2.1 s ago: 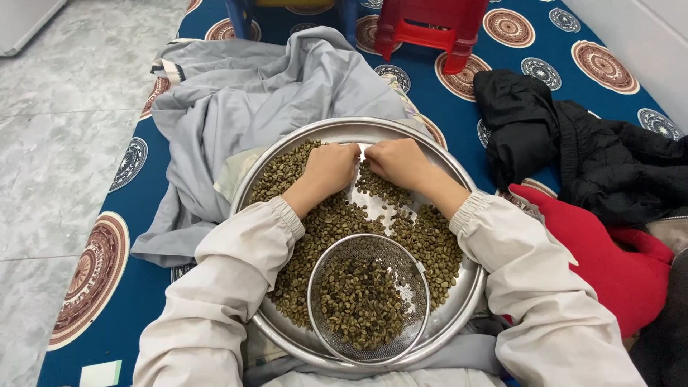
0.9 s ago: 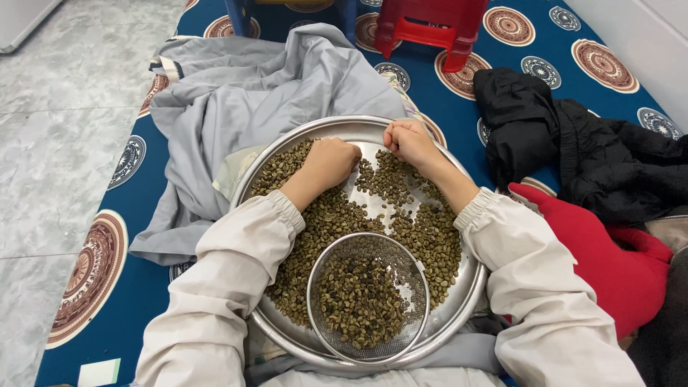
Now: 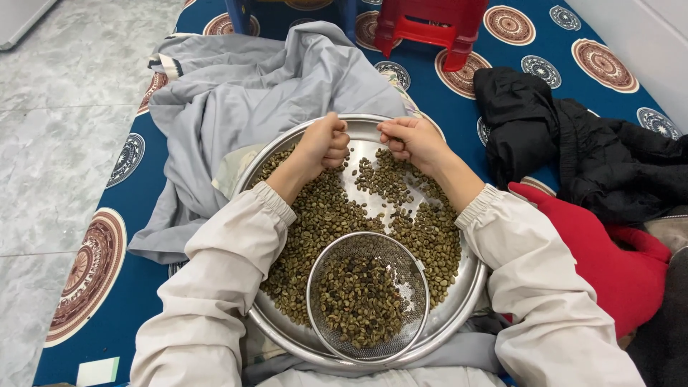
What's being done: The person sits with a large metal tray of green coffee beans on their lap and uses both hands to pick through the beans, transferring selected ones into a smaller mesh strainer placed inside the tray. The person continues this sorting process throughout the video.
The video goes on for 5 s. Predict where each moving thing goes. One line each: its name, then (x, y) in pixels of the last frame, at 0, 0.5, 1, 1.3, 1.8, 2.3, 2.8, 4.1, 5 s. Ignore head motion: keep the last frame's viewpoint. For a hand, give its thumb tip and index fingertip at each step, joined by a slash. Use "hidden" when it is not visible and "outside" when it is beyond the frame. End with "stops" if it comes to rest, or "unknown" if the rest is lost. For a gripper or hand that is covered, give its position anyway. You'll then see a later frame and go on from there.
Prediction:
left hand: (343, 124)/(340, 129) (335, 135)/(337, 135) (343, 138)/(351, 147) (357, 159)/(361, 156) (357, 146)/(354, 148) (340, 145)/(341, 148) (344, 149)/(351, 159) (357, 172)/(359, 169) (357, 171)/(359, 169)
right hand: (382, 125)/(378, 126) (385, 141)/(378, 140) (372, 160)/(368, 159) (376, 139)/(377, 143) (383, 141)/(376, 146) (375, 153)/(374, 156) (396, 119)/(397, 124) (388, 127)/(386, 136) (381, 173)/(378, 170)

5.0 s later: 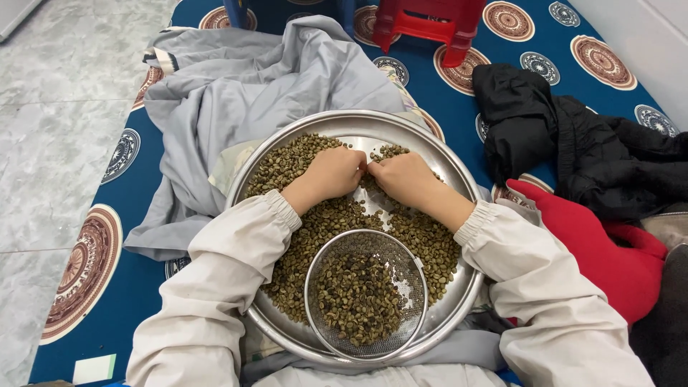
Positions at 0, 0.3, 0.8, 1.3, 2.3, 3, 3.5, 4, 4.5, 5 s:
left hand: (357, 171)/(359, 169) (353, 168)/(353, 166) (359, 171)/(359, 169) (357, 170)/(359, 170) (327, 143)/(331, 140) (339, 142)/(345, 150) (352, 160)/(355, 164) (357, 170)/(357, 168) (356, 164)/(356, 161) (359, 174)/(359, 173)
right hand: (381, 174)/(379, 170) (376, 168)/(377, 162) (403, 132)/(392, 131) (376, 173)/(372, 169) (374, 169)/(373, 168) (378, 164)/(374, 160) (378, 168)/(377, 163) (399, 132)/(393, 136) (396, 135)/(386, 132) (397, 141)/(386, 138)

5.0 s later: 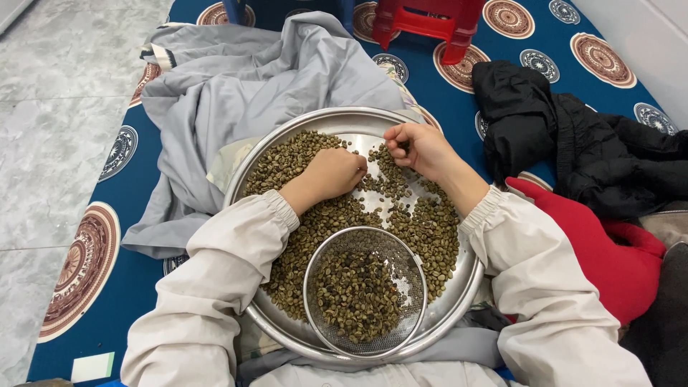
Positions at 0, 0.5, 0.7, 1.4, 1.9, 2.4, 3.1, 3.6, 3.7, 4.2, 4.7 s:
left hand: (358, 172)/(359, 170) (341, 137)/(346, 137) (342, 144)/(348, 143) (366, 164)/(365, 164) (359, 158)/(360, 158) (360, 163)/(359, 161) (347, 139)/(352, 141) (360, 154)/(361, 153) (358, 153)/(359, 152) stops
right hand: (397, 138)/(386, 134) (380, 160)/(380, 158) (374, 163)/(378, 162) (396, 121)/(400, 135) (380, 153)/(377, 150) (380, 136)/(379, 139) (399, 141)/(390, 142) (378, 159)/(373, 151) (376, 159)/(372, 153) (370, 157)/(377, 154) (391, 140)/(381, 144)

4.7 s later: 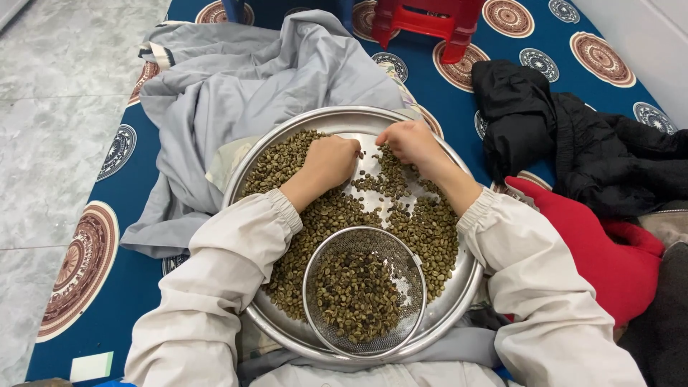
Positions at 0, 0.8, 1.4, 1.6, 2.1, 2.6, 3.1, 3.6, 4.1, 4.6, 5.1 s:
left hand: (353, 152)/(356, 152) (357, 152)/(360, 152) (336, 137)/(338, 147) (332, 141)/(339, 157) (348, 155)/(349, 155) (347, 151)/(345, 149) (333, 141)/(340, 148) (337, 167)/(342, 166) (341, 169)/(342, 169) (341, 169)/(343, 170) (335, 173)/(330, 179)
right hand: (391, 139)/(380, 143) (379, 144)/(378, 145) (389, 142)/(378, 147) (378, 155)/(374, 151) (374, 157)/(373, 154) (378, 133)/(374, 141) (382, 149)/(370, 158) (368, 170)/(363, 169) (365, 171)/(358, 169) stops

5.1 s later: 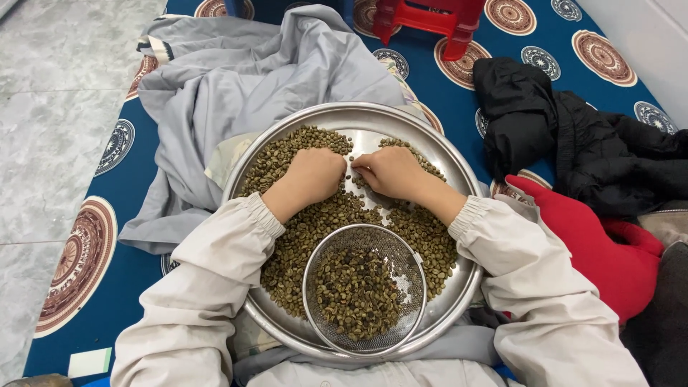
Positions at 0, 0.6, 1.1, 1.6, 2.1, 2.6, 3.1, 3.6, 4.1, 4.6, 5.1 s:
left hand: (334, 168)/(329, 175) (325, 146)/(330, 150) (349, 145)/(353, 151) (357, 135)/(352, 146) (331, 127)/(329, 135) (321, 133)/(320, 137) (327, 162)/(330, 163) (329, 161)/(325, 166) (334, 164)/(333, 165) (337, 165)/(336, 165) (339, 165)/(337, 161)
right hand: (362, 168)/(358, 166) (366, 171)/(363, 170) (365, 151)/(360, 150) (363, 140)/(358, 135) (363, 160)/(360, 158) (351, 183)/(347, 178) (395, 105)/(396, 112) (396, 107)/(386, 121) (387, 128)/(372, 123) (372, 137)/(367, 142) (371, 144)/(365, 147)

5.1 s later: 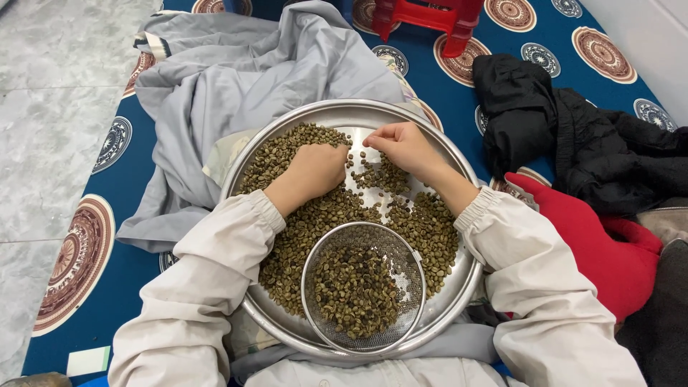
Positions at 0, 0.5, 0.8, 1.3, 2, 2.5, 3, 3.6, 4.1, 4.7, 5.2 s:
left hand: (338, 163)/(336, 159) (343, 152)/(346, 151) (355, 151)/(363, 161) (358, 161)/(362, 161) (344, 126)/(336, 148) (344, 137)/(346, 155) (354, 166)/(359, 165) (350, 166)/(353, 167) (359, 178)/(362, 177) (362, 183)/(359, 182) (342, 150)/(344, 153)
right hand: (371, 141)/(365, 144) (382, 154)/(377, 153) (383, 168)/(380, 163) (381, 158)/(380, 160) (372, 182)/(367, 181) (371, 181)/(369, 177) (375, 168)/(375, 166) (373, 174)/(370, 168) (403, 127)/(392, 130) (401, 141)/(388, 135) (403, 142)/(389, 136)

